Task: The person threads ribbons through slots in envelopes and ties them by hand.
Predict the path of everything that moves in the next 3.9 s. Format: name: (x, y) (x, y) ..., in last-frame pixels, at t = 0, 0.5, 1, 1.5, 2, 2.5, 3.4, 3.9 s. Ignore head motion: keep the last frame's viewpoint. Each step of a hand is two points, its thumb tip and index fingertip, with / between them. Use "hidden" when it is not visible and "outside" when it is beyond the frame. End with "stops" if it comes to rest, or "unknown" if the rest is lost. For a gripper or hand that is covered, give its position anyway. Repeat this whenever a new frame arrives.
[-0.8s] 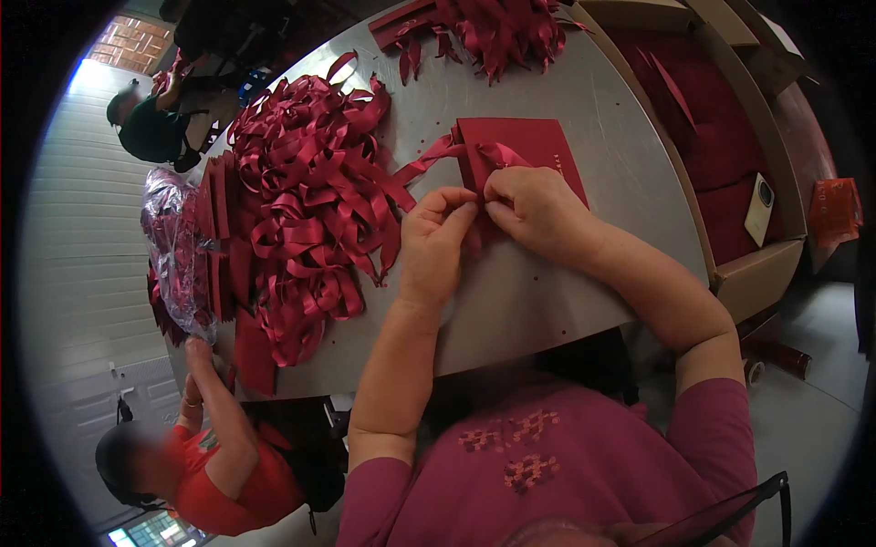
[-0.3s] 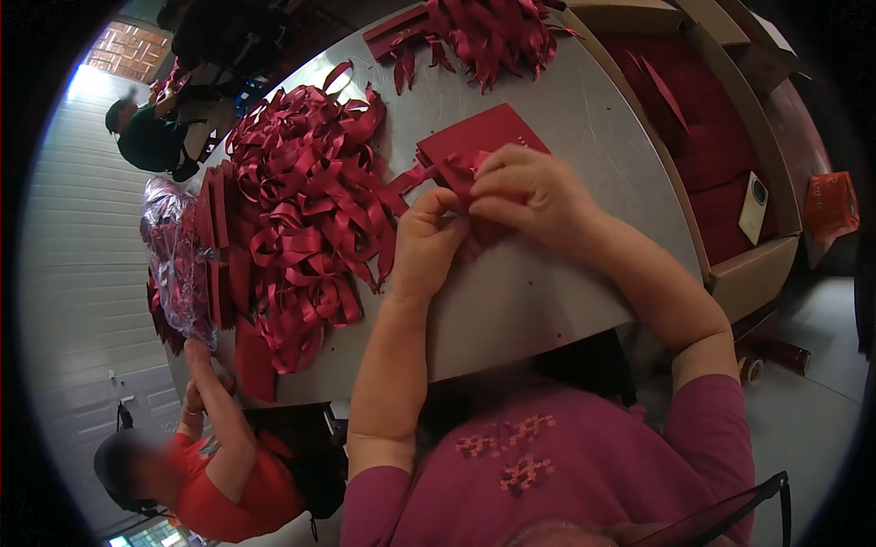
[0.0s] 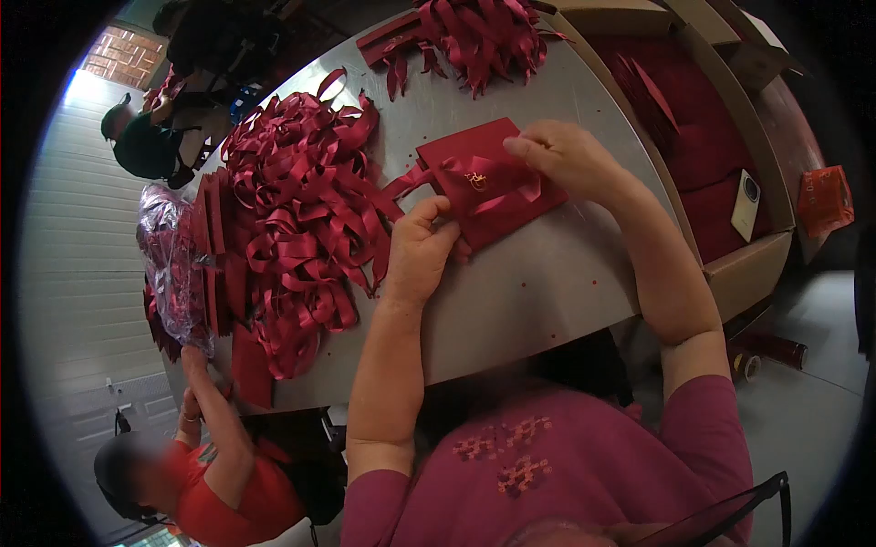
red satin ribbon: (495, 189) (504, 199) (465, 220) (448, 198) (452, 214) (440, 233) (454, 248) (454, 243)
left hand: (459, 225)/(468, 208) (474, 231)/(478, 226) (439, 248)/(436, 248) (430, 216)/(430, 214) (432, 241)/(428, 241) (414, 274)/(408, 275) (423, 225)/(413, 222) (414, 245)/(409, 241)
right hand: (515, 158)/(531, 158) (498, 142)/(500, 142) (503, 142)/(496, 137) (501, 150)/(481, 137) (501, 142)/(479, 137) (497, 141)/(470, 151) (490, 150)/(472, 154) (488, 151)/(473, 159)

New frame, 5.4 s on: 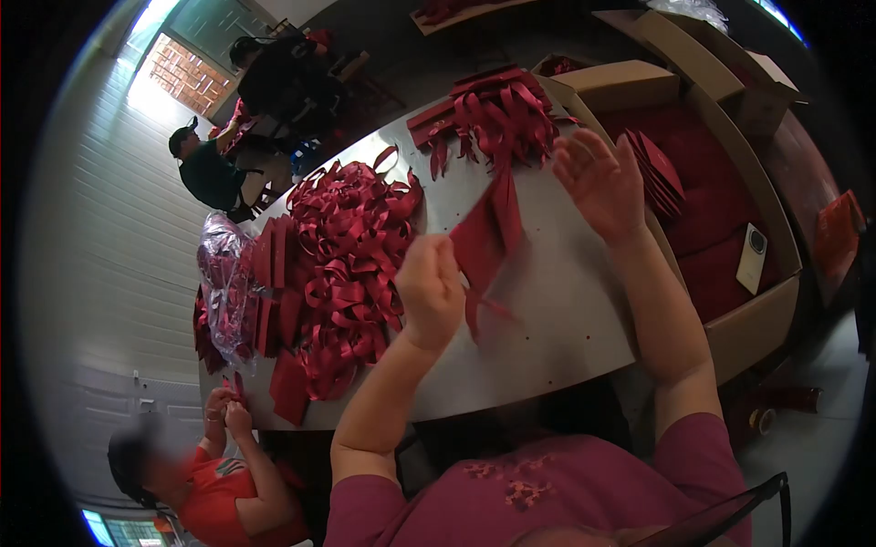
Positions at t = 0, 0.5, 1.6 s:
red paper envelope with gold logo: (487, 232) (532, 289) (531, 292)
red satin ribbon: (479, 304) (482, 346) (493, 338)
left hand: (449, 243)/(451, 243) (473, 283)/(468, 280) (502, 284)/(497, 275)
right hand: (623, 137)/(584, 132) (533, 187)/(526, 200) (383, 243)/(376, 235)

